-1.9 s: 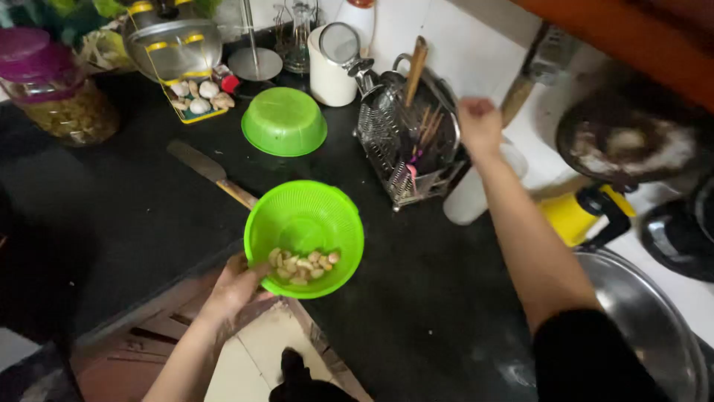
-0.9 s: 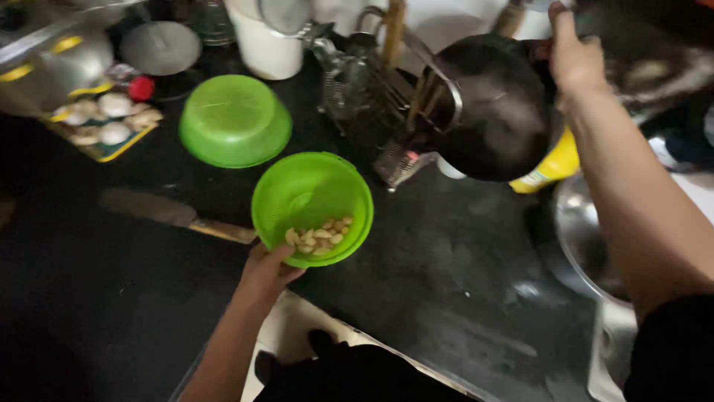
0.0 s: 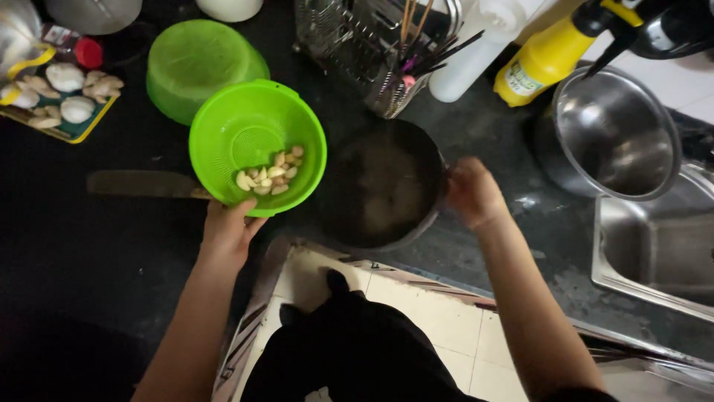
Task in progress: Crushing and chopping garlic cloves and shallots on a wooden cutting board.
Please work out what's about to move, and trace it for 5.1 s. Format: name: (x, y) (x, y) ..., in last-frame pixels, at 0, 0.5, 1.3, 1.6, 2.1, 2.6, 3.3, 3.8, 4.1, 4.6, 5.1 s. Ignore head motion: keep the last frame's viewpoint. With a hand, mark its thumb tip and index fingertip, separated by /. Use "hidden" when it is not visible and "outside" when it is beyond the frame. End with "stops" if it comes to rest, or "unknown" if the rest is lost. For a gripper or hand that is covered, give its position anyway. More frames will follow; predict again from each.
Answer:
green plastic colander with garlic: (258, 147) (266, 154) (269, 114) stops
round dark wooden cutting board: (382, 184) (378, 190) (365, 185) (370, 180) (379, 182) stops
large wooden-handled knife: (158, 185) (158, 185) (158, 185) (158, 185) (146, 178) (159, 179) (411, 181) (430, 203) (432, 190) (413, 183) (405, 158)
peeled pinkish shallot: hidden hidden hidden hidden hidden hidden hidden (297, 97) (396, 176) (418, 179) (418, 179)
left hand: (255, 196)/(238, 183) (253, 195)/(233, 187) (272, 139)/(248, 150) (280, 152)/(258, 152) (179, 245)/(176, 237) (166, 273)/(163, 256) (292, 124)/(288, 119) (300, 109)/(293, 100) (390, 186)/(391, 179) (371, 158)/(378, 141) (517, 152)/(532, 106)
right hand: (463, 167)/(454, 166) (427, 201)/(448, 210) (363, 185)/(378, 175) (355, 190)/(371, 181) (206, 203)/(195, 200) (208, 213)/(208, 191) (406, 232)/(416, 203) (414, 249)/(434, 228) (415, 234)/(441, 219) (407, 229)/(416, 210) (406, 232)/(417, 214)

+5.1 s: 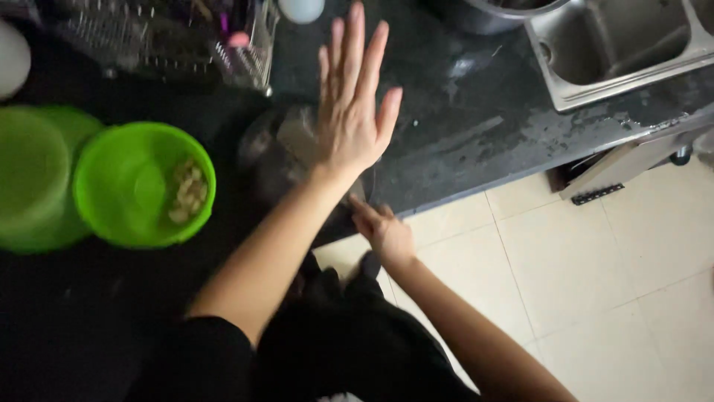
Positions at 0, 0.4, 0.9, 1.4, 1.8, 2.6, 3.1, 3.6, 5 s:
large wooden-handled knife: (308, 145) (352, 191) (374, 178) (366, 193) (331, 220) (323, 183) (331, 190) (351, 218) (351, 197)
peeled pale shallot: hidden hidden hidden hidden hidden (295, 192) hidden hidden (330, 157)
left hand: (403, 88)/(382, 30) (367, 121)/(347, 85) (329, 189)/(318, 170) (318, 166)/(318, 155) (177, 193)/(177, 186) (289, 204)/(291, 191) (288, 173)/(281, 159) (354, 157)/(324, 126) (229, 170)/(227, 155)
right hand: (359, 221)/(356, 197) (358, 220)/(358, 200) (385, 212)/(381, 203) (375, 230)/(371, 223) (358, 255)/(352, 239) (357, 245)/(350, 212) (354, 236)/(348, 216) (362, 247)/(352, 227) (368, 230)/(364, 215)

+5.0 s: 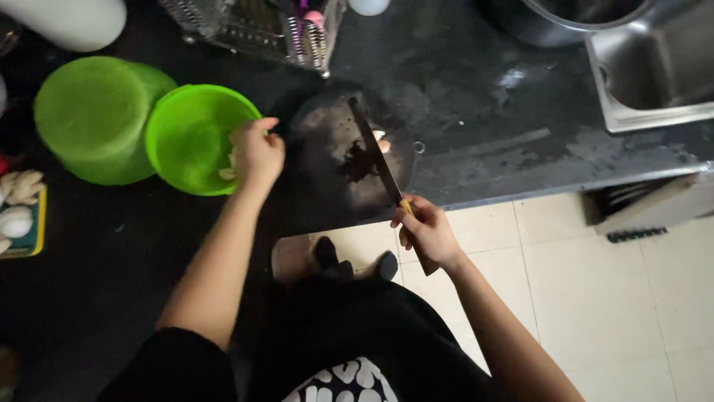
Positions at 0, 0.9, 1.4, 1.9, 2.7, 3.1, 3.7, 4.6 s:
large wooden-handled knife: (386, 179) (363, 183) (360, 164) (365, 191) (378, 176) (361, 189) (346, 183) (359, 170)
small peeled pinkish shallot: hidden hidden (344, 170) (347, 166) (357, 158) stops
left hand: (273, 137)/(273, 123) (240, 162)/(237, 157) (348, 169)/(341, 166) (365, 78)/(347, 40) (326, 152)/(330, 144) (234, 147)/(234, 136) (238, 157)/(238, 155) (309, 165)/(315, 157)
right hand: (399, 212)/(396, 199) (381, 212)/(382, 203) (381, 213)/(383, 194) (378, 223)/(378, 201) (397, 199)/(389, 192) (387, 218)/(385, 222) (364, 219)/(365, 204) (373, 213)/(375, 193)

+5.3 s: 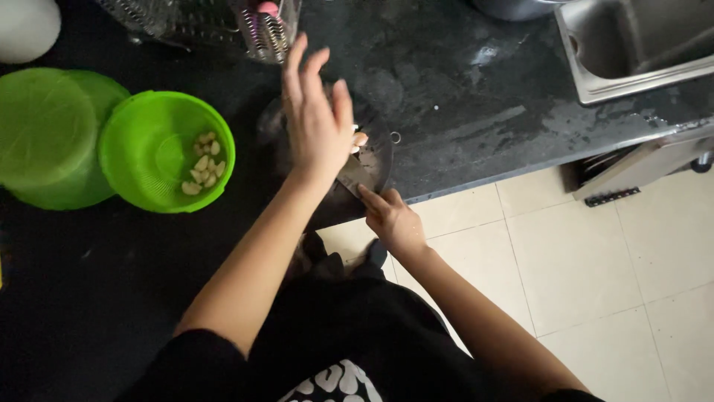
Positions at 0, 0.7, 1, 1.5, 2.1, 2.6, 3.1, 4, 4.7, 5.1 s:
large wooden-handled knife: (353, 179) (356, 167) (359, 170) (354, 177) (349, 183) (350, 184) (349, 181) (355, 163) (348, 176) (360, 180)
left hand: (342, 86)/(328, 55) (334, 141)/(319, 121) (344, 183)/(339, 160) (248, 136)/(244, 136) (214, 160)/(209, 155) (220, 158)/(213, 151) (199, 148)/(197, 136) (342, 176)/(337, 161) (339, 70)/(322, 37) (369, 111)/(340, 80)
right hand: (369, 215)/(363, 187) (377, 216)/(377, 194) (377, 197)/(371, 188) (377, 207)/(372, 194) (376, 217)/(371, 203) (374, 216)/(369, 202) (370, 214)/(369, 198) (376, 204)/(375, 188) (370, 213)/(365, 189) (379, 217)/(369, 191)

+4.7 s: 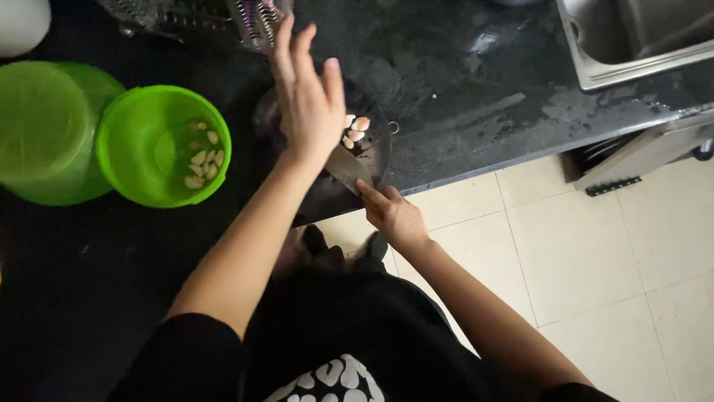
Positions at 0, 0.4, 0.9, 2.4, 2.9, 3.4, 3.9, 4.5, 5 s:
large wooden-handled knife: (346, 170) (358, 174) (365, 152) (396, 145) (334, 146) (313, 146) stops
peeled garlic clove: hidden hidden (328, 147) (343, 149) (314, 149) (315, 146) (321, 146) stops
left hand: (333, 62)/(315, 29) (366, 104)/(337, 73) (319, 143)/(321, 130) (345, 153)/(340, 146) (314, 152)/(308, 144) (305, 155)/(309, 152) (308, 152)/(309, 156) (314, 154)/(311, 157) (313, 162)/(311, 162)
right hand: (368, 208)/(362, 183) (377, 211)/(367, 185) (379, 197)/(370, 177) (397, 191)/(393, 181) (354, 189)/(357, 175) (342, 184)/(337, 161) (340, 180)/(336, 165) (341, 177)/(338, 156) (342, 178)/(338, 162)

